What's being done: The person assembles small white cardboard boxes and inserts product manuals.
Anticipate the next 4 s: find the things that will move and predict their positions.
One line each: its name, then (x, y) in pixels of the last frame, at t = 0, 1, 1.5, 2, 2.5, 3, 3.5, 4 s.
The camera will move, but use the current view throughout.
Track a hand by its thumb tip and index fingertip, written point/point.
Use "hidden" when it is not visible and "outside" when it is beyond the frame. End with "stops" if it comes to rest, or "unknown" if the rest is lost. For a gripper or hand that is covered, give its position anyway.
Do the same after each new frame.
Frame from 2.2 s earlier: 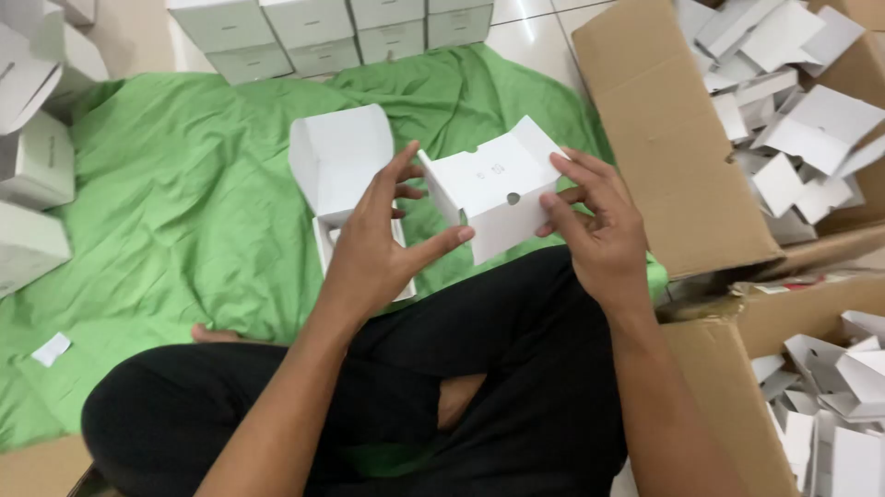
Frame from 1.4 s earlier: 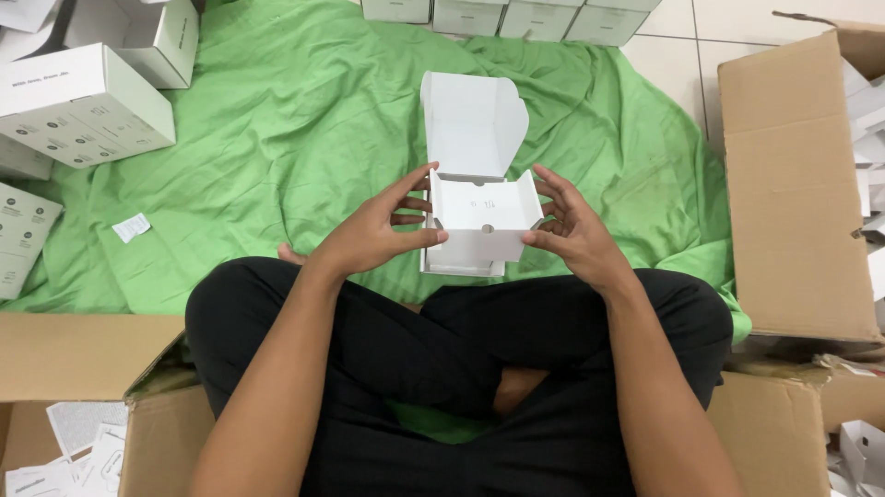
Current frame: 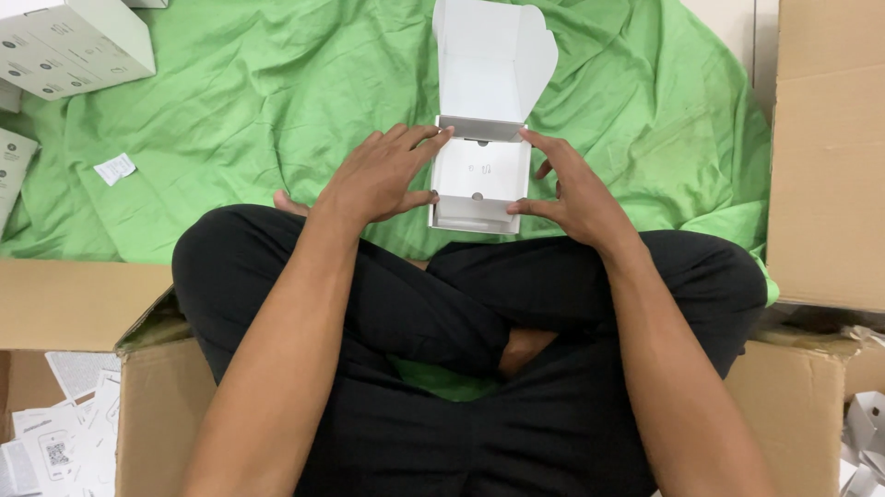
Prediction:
left hand: (431, 204)/(447, 130) (433, 207)/(450, 139) (435, 203)/(455, 144) (429, 184)/(464, 135) (432, 185)/(462, 138) (433, 180)/(463, 139) (428, 185)/(462, 138) (445, 220)/(469, 163)

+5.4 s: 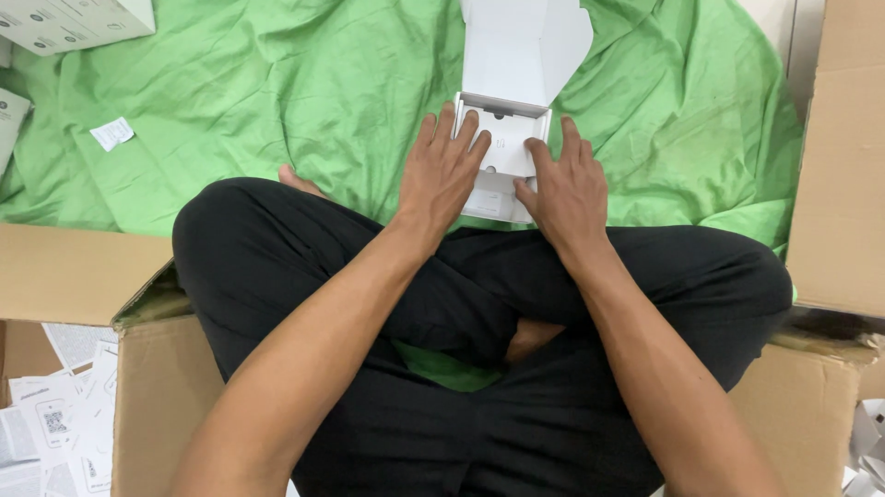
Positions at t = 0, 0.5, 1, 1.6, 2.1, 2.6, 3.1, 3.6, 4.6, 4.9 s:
white JioVoiceBox product box: (503, 131) (503, 131) (503, 131) (503, 131) (503, 131) (504, 124) (506, 139) (512, 136) (512, 149) (506, 147)
left hand: (465, 162)/(481, 128) (467, 164)/(479, 127) (462, 161)/(478, 126) (467, 163)/(482, 129) (478, 175)/(479, 121) (470, 73)/(447, 52) (450, 60)/(472, 80) (483, 85)/(469, 66) (452, 172)/(475, 79) (443, 169)/(469, 72)
right hand: (520, 183)/(534, 140) (520, 178)/(532, 142) (524, 174)/(534, 146) (523, 173)/(534, 158) (512, 174)/(550, 128) (575, 103)/(574, 89) (611, 95)/(563, 122) (651, 92)/(595, 87) (611, 104)/(555, 98) (587, 127)/(551, 96)

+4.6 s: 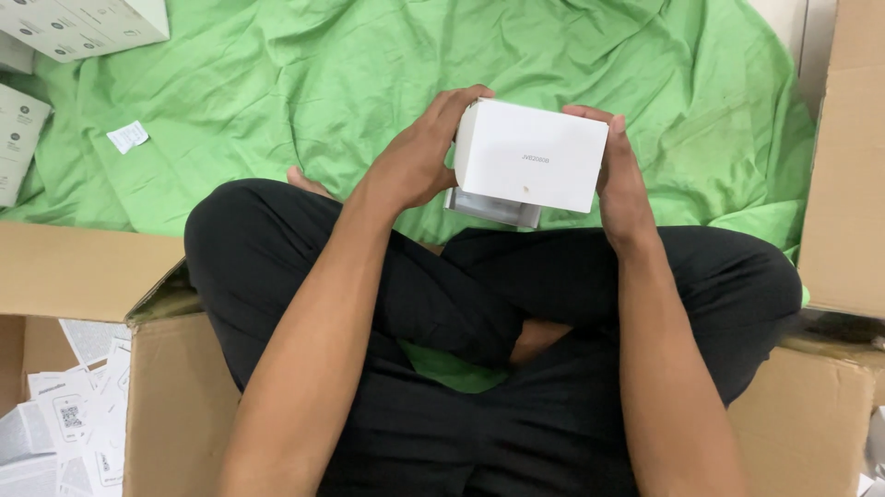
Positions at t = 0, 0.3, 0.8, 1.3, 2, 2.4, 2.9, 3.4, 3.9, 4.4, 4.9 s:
white JioVoiceBox product box: (523, 162) (517, 159) (500, 161) (500, 140) (501, 142) (500, 141) (502, 136) (500, 128) (515, 112) (517, 107) (507, 116)
left hand: (464, 183)/(488, 94) (456, 181)/(482, 87) (397, 175)/(447, 111) (462, 184)/(434, 133) (466, 166)/(441, 201) (467, 162)/(443, 203) (473, 173)/(435, 172) (467, 184)/(437, 160) (472, 139)/(447, 136) (479, 141)/(460, 93) (462, 136)/(446, 95)
right hand: (622, 118)/(567, 112) (597, 141)/(563, 110) (537, 208)/(544, 138) (524, 200)/(571, 135) (521, 193)/(530, 200) (524, 185)/(525, 200) (532, 176)/(525, 200) (523, 199)/(535, 158) (570, 151)/(555, 135) (552, 155)/(562, 126) (548, 151)/(556, 142)

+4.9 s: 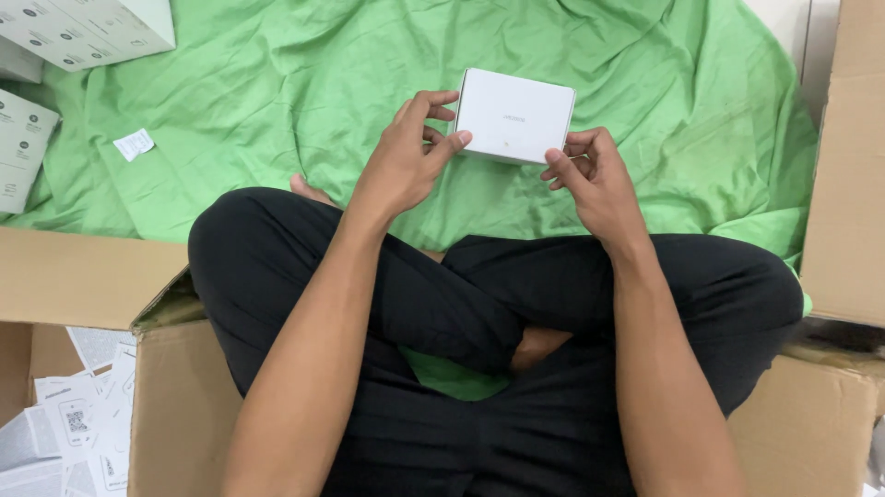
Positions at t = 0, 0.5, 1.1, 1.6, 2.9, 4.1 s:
white JioVoiceBox product box: (513, 117) (516, 112) (507, 124) (539, 61) outside outside
left hand: (469, 135)/(454, 96) (471, 162)/(457, 101) (479, 158)/(450, 153) (477, 108)/(465, 92) outside outside
right hand: (553, 153)/(561, 144) (543, 179)/(577, 109) (528, 171)/(543, 146) (567, 136)/(576, 94) outside outside

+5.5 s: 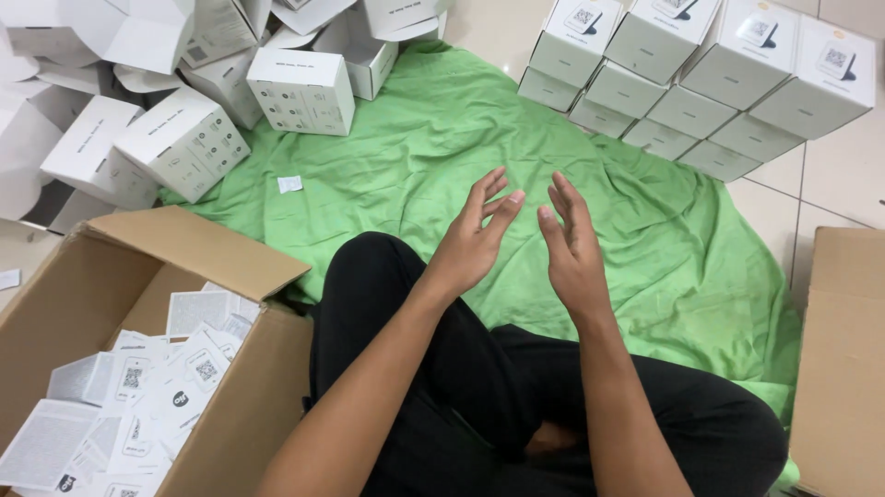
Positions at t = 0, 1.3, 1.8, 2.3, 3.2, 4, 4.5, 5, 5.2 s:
white JioVoiceBox product box: (138, 30) (138, 30) (138, 30) hidden hidden (519, 171) (594, 242) (579, 242) (574, 245)
left hand: (518, 201)/(502, 170) (552, 202)/(530, 173) (471, 183)/(452, 155) (220, 82)/(231, 88) unknown
right hand: (545, 215)/(558, 178) (568, 209)/(575, 177) (503, 193)/(507, 160) (321, 205)/(324, 165) (300, 232)/(306, 201) (556, 222)/(551, 207) (640, 295)/(636, 300) (598, 296)/(604, 315) (597, 297)/(604, 314)

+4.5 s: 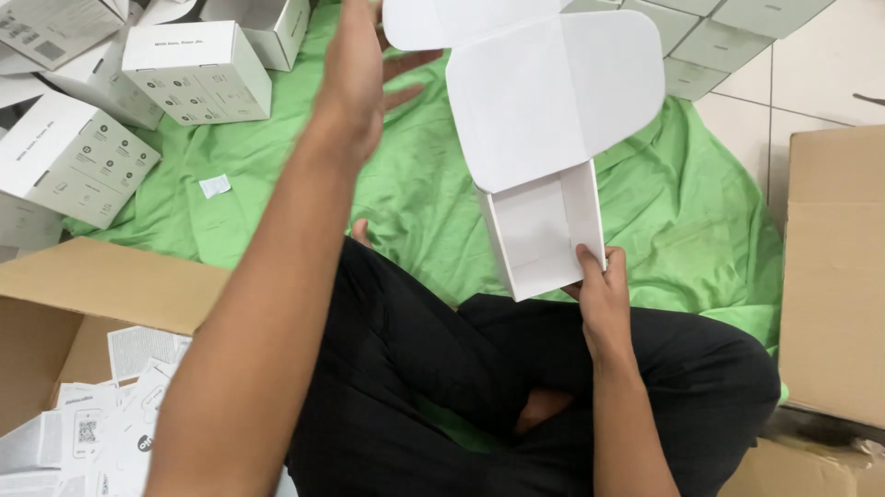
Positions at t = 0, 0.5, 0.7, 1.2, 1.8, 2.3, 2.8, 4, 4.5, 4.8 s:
product manual with QR code: (148, 406) (148, 406) (148, 406) (148, 406) (148, 406) (148, 406) (148, 406) (107, 459) (22, 444) (81, 391)
left hand: outside/(417, 18) (488, 233)/(479, 195) (485, 231)/(481, 195) (485, 230)/(480, 194) (487, 218)/(470, 180) (409, 224)/(377, 168) (29, 425)/outside (39, 494)/(26, 491) outside outside
right hand: (584, 247)/(582, 252) (545, 252)/(554, 271) (544, 253)/(554, 270) (544, 249)/(555, 270) (558, 232)/(581, 205) (470, 216)/(473, 178) (122, 360)/(83, 321) (97, 428)/(61, 399) (96, 425)/(64, 402) (95, 425)/(86, 403)

